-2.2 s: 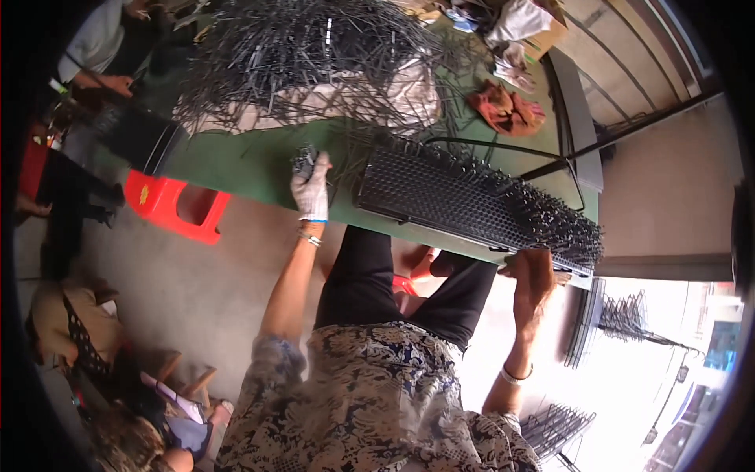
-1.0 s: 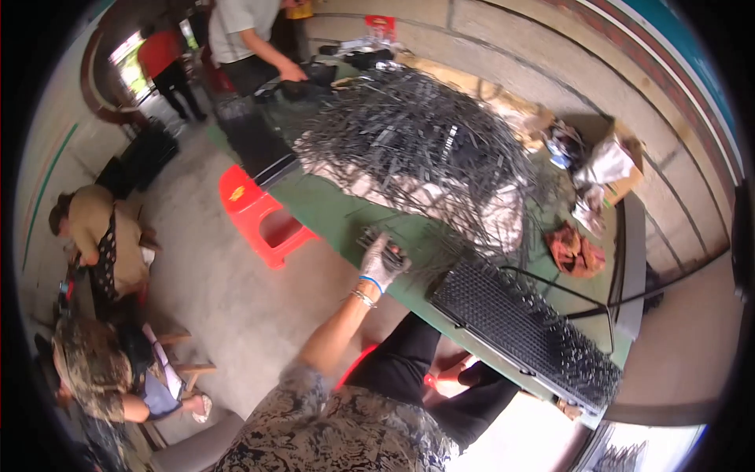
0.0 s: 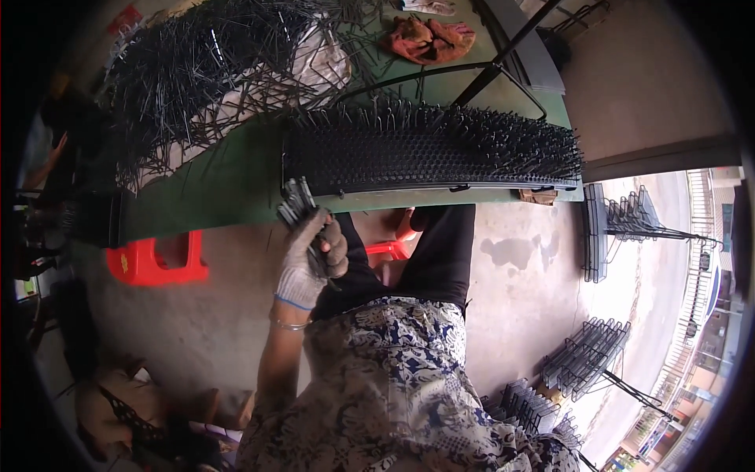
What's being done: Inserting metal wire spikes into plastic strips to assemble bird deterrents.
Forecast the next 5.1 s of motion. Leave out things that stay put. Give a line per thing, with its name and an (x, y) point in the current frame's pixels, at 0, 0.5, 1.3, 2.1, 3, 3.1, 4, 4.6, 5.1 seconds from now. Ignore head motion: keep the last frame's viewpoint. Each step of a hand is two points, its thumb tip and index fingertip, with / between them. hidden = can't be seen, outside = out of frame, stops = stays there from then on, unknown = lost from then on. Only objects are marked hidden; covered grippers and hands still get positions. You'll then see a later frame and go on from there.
bundle of metal wire spikes: (307, 224) (403, 215) (405, 210) (422, 210) (432, 217) (432, 216) (426, 217) (429, 212) (427, 210)
left hand: (316, 209)/(326, 221) (416, 203)/(427, 209) (419, 198)/(425, 201) (438, 203)/(446, 208) (447, 211)/(455, 214) (447, 212)/(455, 216) (442, 217)/(447, 221) (445, 211)/(453, 216) (446, 209)/(451, 212)
right hand: (438, 390)/(441, 387) (471, 360)/(472, 359) (500, 145)/(499, 139) (481, 124)/(485, 122) (466, 177)/(464, 171) (461, 184)/(459, 181) (484, 137)/(491, 137) (499, 145)/(501, 138) (483, 141)/(482, 132)

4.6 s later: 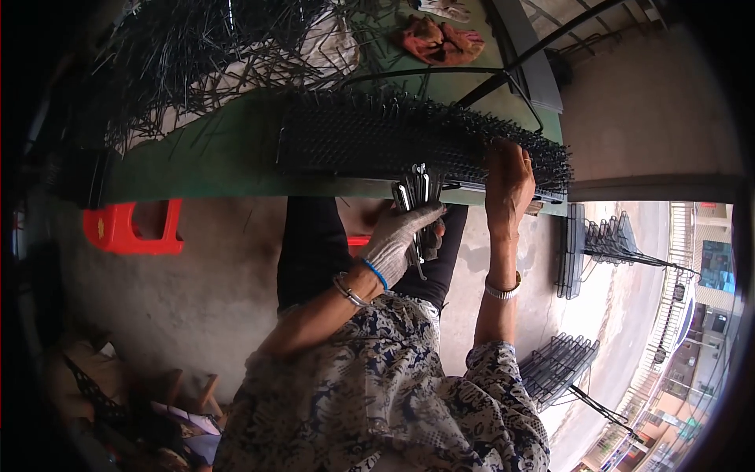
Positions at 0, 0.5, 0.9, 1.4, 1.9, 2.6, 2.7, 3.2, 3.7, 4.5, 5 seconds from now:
single metal wire spike: hidden hidden hidden (444, 202) (446, 195) (493, 172) hidden hidden hidden hidden hidden
right hand: (495, 149)/(497, 143) (480, 143)/(480, 135) (449, 188)/(448, 187) (450, 185)/(449, 182) (455, 184)/(454, 177) (512, 164)/(511, 162) (511, 157)/(511, 154) (508, 153)/(506, 152) (510, 154)/(508, 153) (504, 152)/(503, 147) (472, 170)/(469, 168)

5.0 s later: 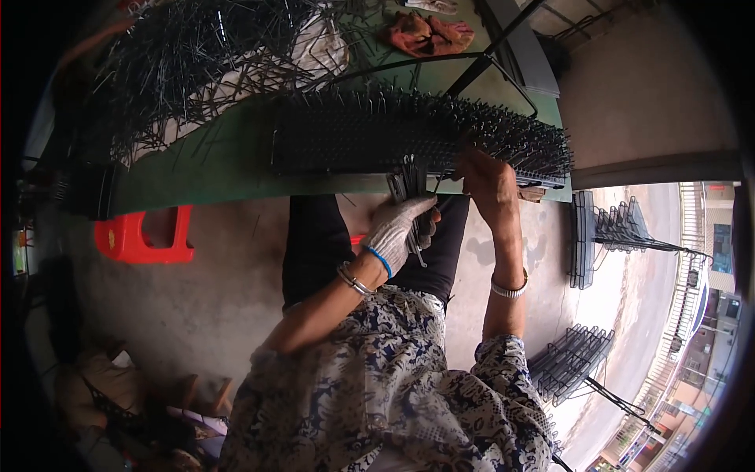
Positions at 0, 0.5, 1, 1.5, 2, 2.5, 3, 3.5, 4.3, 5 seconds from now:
single metal wire spike: hidden hidden hidden hidden hidden (449, 187) (470, 178) hidden hidden hidden
left hand: (432, 198)/(435, 203) (426, 185)/(431, 189) (427, 184)/(432, 191) (432, 194)/(434, 200) (436, 197)/(441, 199) (443, 199)/(447, 202) (434, 196)/(437, 203) (434, 198)/(436, 205) (436, 200)/(439, 206) (445, 207)/(443, 209)
right hand: (467, 158)/(464, 156) (506, 145)/(503, 144) (495, 139)/(493, 133) (486, 147)/(489, 136) (451, 175)/(449, 173) (460, 169)/(460, 170) (499, 159)/(495, 161) (487, 150)/(486, 148) (517, 163)/(515, 161) (493, 156)/(493, 152)

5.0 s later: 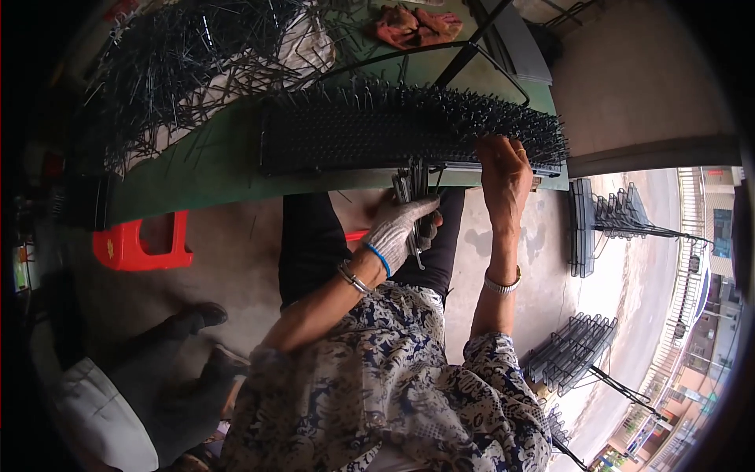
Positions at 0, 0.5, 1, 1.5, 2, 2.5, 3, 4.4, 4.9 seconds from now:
bundle of metal wire spikes: (414, 195) (417, 199) (397, 187) (398, 179) (378, 174) (396, 185) stops
left hand: (436, 200)/(435, 203) (438, 201)/(440, 205) (412, 179)/(417, 183) (410, 169)/(419, 179) (385, 154)/(391, 165) (407, 172)/(413, 179) (405, 177)/(411, 183) (408, 184)/(412, 188) (409, 184)/(413, 187)
right hand: (484, 146)/(484, 142) (454, 174)/(449, 176) (504, 151)/(502, 148) (475, 158)/(477, 156) (432, 208)/(428, 209) (491, 139)/(489, 134) (460, 108)/(460, 108) (464, 97)/(463, 96) (446, 103)/(447, 97)

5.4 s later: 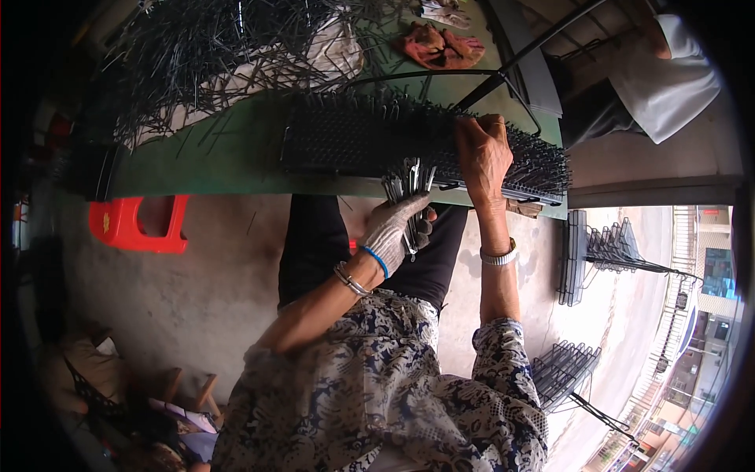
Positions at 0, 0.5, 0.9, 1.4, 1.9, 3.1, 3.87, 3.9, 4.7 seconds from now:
right hand: (461, 126)/(461, 119) (439, 178)/(435, 173) (484, 165)/(481, 163) (492, 146)/(490, 145) (484, 140)/(482, 138) (456, 177)/(455, 174) (495, 146)/(495, 144) (490, 146)/(490, 145) (437, 176)/(438, 174)

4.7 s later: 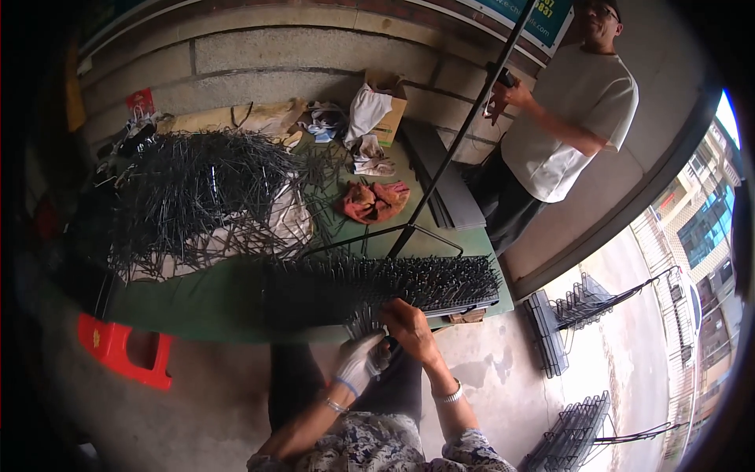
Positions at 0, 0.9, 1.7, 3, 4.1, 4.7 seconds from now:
left hand: (378, 331)/(381, 335) (371, 331)/(373, 331) (375, 337)/(382, 340) (376, 332)/(381, 335) (389, 340)/(395, 343) (384, 336)/(386, 341)
right hand: (382, 316)/(384, 314) (423, 299)/(422, 300) (427, 283)/(427, 283) (431, 294)/(430, 294) (409, 320)/(407, 318) (434, 289)/(434, 287)

